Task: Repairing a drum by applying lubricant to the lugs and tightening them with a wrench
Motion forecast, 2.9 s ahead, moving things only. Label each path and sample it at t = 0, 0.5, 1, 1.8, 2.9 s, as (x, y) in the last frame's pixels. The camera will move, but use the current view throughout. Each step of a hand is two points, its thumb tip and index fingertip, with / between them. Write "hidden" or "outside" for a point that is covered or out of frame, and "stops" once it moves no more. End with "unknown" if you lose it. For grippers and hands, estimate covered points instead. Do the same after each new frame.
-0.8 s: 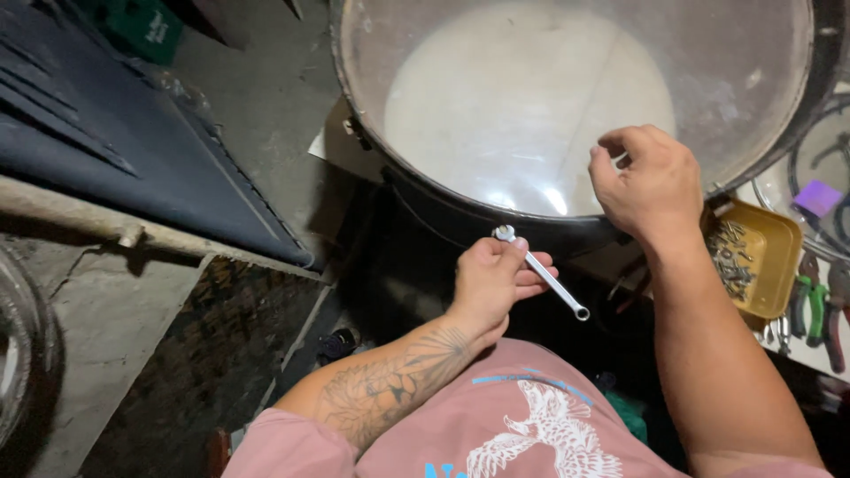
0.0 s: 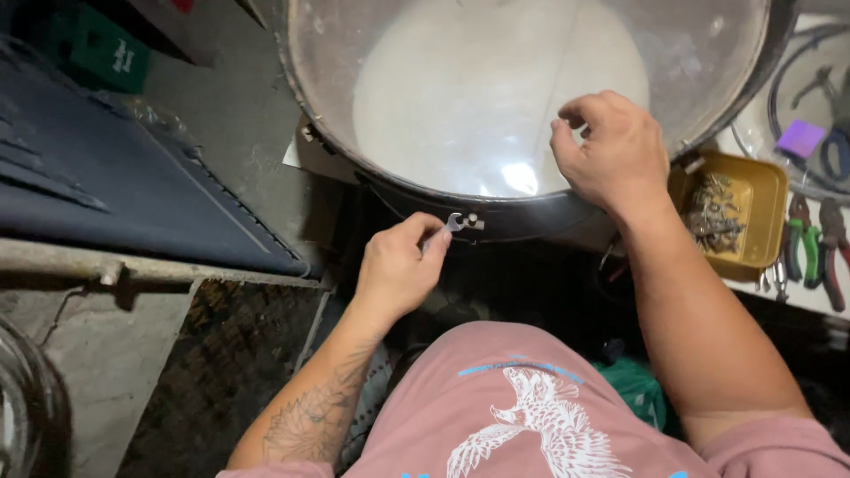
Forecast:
silver combination wrench: (442, 232) (511, 265) (520, 255) (437, 231) (469, 228)
left hand: (448, 237)/(446, 238) (493, 233)/(491, 244) (492, 225)/(492, 238) (458, 221)/(446, 226) (474, 222)/(472, 221)

